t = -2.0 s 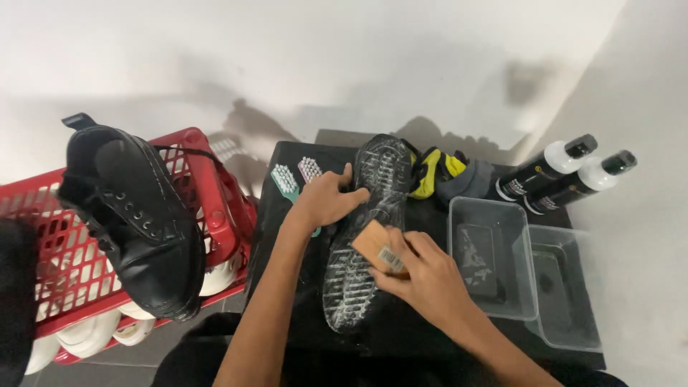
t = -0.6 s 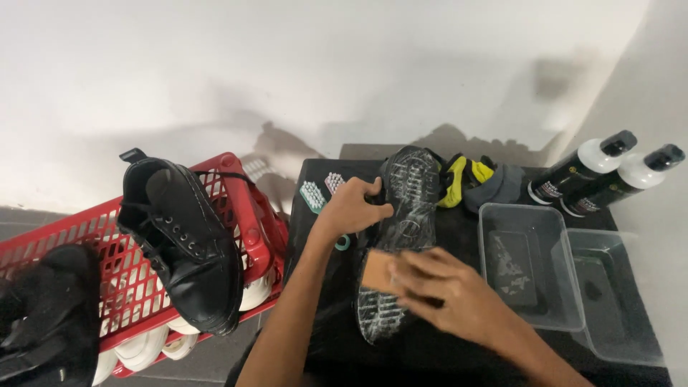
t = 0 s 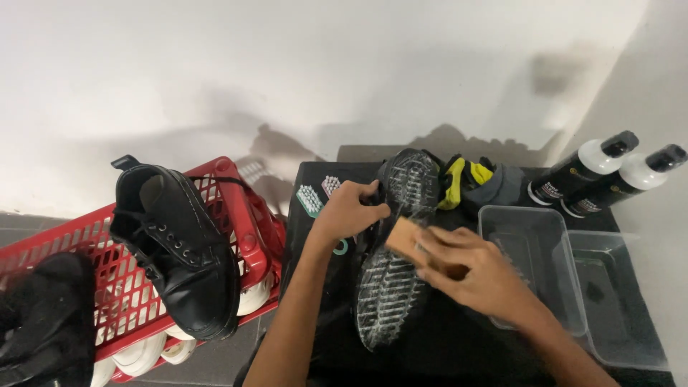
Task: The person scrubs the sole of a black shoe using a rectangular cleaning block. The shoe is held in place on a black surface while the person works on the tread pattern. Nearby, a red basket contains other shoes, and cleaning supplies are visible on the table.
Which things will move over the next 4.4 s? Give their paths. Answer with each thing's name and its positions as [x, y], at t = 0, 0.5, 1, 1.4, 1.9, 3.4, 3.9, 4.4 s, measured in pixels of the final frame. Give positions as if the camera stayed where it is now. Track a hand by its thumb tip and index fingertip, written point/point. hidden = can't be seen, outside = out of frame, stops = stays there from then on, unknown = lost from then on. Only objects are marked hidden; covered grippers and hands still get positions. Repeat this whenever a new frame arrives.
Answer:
wooden block scrub brush: [417, 246] [422, 229] [415, 239] [402, 275] [406, 275] [428, 254] [427, 273] [427, 291]
left hand: [387, 208]/[356, 212] [379, 187]/[377, 187] [387, 191]/[379, 191] [399, 190]/[378, 197] [402, 193]/[375, 201] [401, 194]/[378, 192] [400, 193]/[376, 194] [389, 191]/[363, 207]
right hand: [421, 273]/[414, 234] [424, 256]/[420, 217] [416, 264]/[410, 222] [409, 305]/[386, 254] [405, 299]/[404, 247] [423, 285]/[437, 231] [426, 300]/[420, 245] [423, 315]/[438, 277]

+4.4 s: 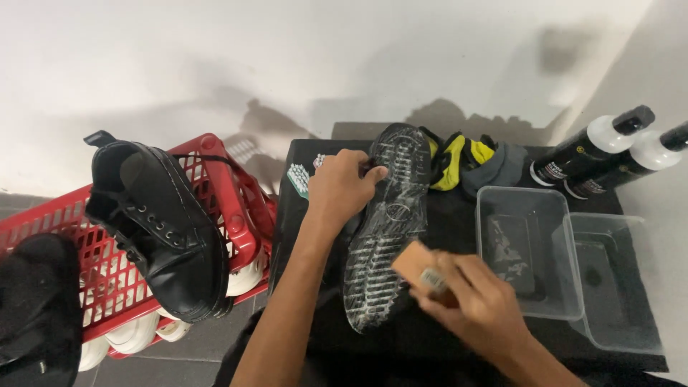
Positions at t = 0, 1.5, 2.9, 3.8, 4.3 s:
wooden block scrub brush: [424, 273] [416, 310] [383, 354] [438, 295] [412, 336]
left hand: [386, 168]/[358, 185] [392, 168]/[366, 184] [390, 170]/[358, 182] [390, 173]/[374, 167] [390, 170]/[373, 166]
right hand: [419, 297]/[435, 259] [402, 337]/[430, 296] [388, 378]/[396, 331] [435, 323]/[456, 289] [413, 362]/[429, 326]

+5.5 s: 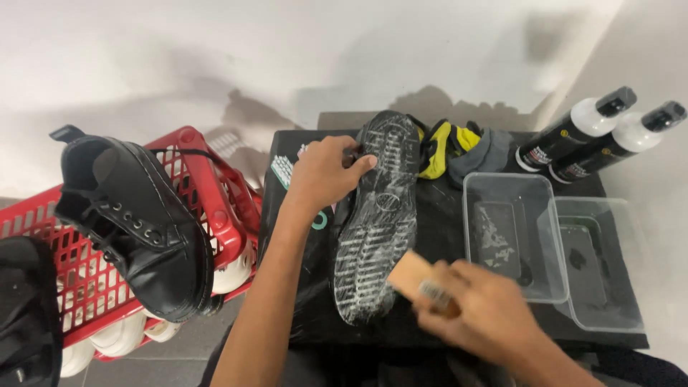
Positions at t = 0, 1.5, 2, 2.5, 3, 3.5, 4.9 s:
wooden block scrub brush: [421, 284] [400, 244] [363, 298] [391, 304] [388, 265] [381, 248] [381, 273]
left hand: [375, 158]/[358, 153] [376, 160]/[357, 150] [374, 163]/[356, 158] [374, 165]/[359, 154] [374, 164]/[355, 145] [372, 176]/[356, 146] [377, 176]/[347, 185]
right hand: [420, 312]/[436, 265] [393, 267]/[409, 235] [356, 322]/[372, 278] [388, 329]/[395, 280] [386, 292]/[394, 248] [378, 272]/[393, 233] [376, 295]/[387, 249]

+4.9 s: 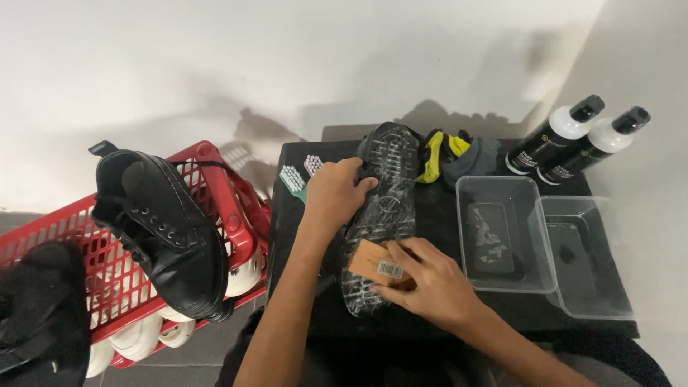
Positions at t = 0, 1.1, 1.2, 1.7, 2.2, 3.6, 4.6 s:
wooden block scrub brush: [382, 267] [381, 268] [382, 267] [380, 267] [379, 266] [388, 268] [381, 281]
left hand: [376, 180]/[350, 188] [380, 180]/[360, 178] [378, 179]/[360, 178] [379, 178]/[362, 169] [379, 180]/[361, 174] [376, 178]/[353, 191] [379, 190]/[360, 176]
right hand: [377, 288]/[387, 245] [377, 291]/[388, 250] [376, 290]/[388, 250] [378, 290]/[388, 252] [377, 289]/[387, 251] [392, 292]/[388, 246] [377, 303]/[384, 264]

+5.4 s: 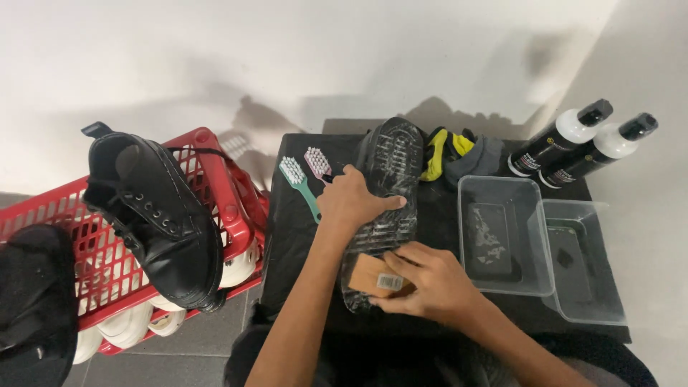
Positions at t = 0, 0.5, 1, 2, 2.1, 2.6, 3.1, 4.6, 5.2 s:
wooden block scrub brush: [381, 278] [400, 254] [414, 252] [428, 231] [423, 234] [395, 267] [424, 221] [371, 313] [474, 269]
left hand: [405, 200]/[343, 163] [401, 197]/[344, 175] [397, 202]/[357, 190] [387, 192]/[359, 178] [387, 195]/[355, 179] [395, 192]/[356, 181] [385, 185]/[332, 159] [374, 190]/[344, 189] [377, 193]/[348, 193]
right hand: [374, 301]/[386, 261] [396, 274]/[405, 234] [409, 273]/[419, 233] [420, 247]/[429, 207] [413, 253]/[427, 217] [390, 283]/[394, 246] [407, 237]/[434, 208] [368, 329]/[382, 298] [466, 295]/[466, 264]

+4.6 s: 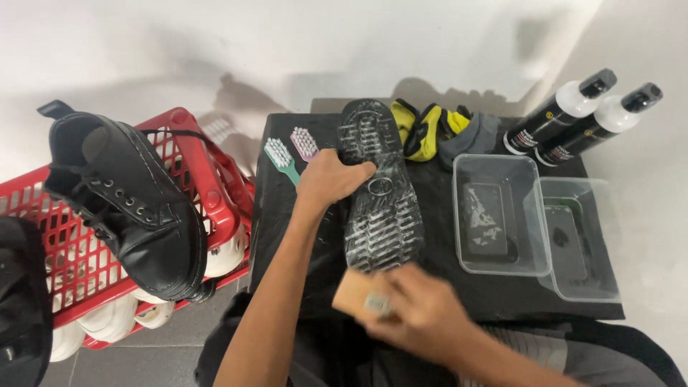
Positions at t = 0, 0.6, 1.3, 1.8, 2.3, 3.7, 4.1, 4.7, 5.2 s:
black shoe with soapy sole: [378, 193] [384, 205] [383, 204] [383, 206] [381, 208] [383, 209] [385, 205] stops
wooden block scrub brush: [368, 299] [476, 250] [567, 207] [581, 212] [378, 122] [373, 149] [409, 134] [410, 115] [414, 130]
left hand: [368, 170]/[336, 169] [371, 173]/[341, 173] [369, 170]/[349, 178] [373, 171]/[346, 164] [368, 175]/[336, 157] [370, 173]/[341, 157] [367, 178]/[341, 156] [371, 177]/[343, 155] [379, 171]/[347, 150]
right hand: [365, 316]/[379, 283] [467, 278]/[467, 245] [566, 214]/[566, 206] [580, 214]/[587, 186] [368, 131]/[376, 108] [387, 138]/[393, 122] [405, 144]/[405, 127] [395, 129]/[404, 104] [400, 149]/[406, 122]

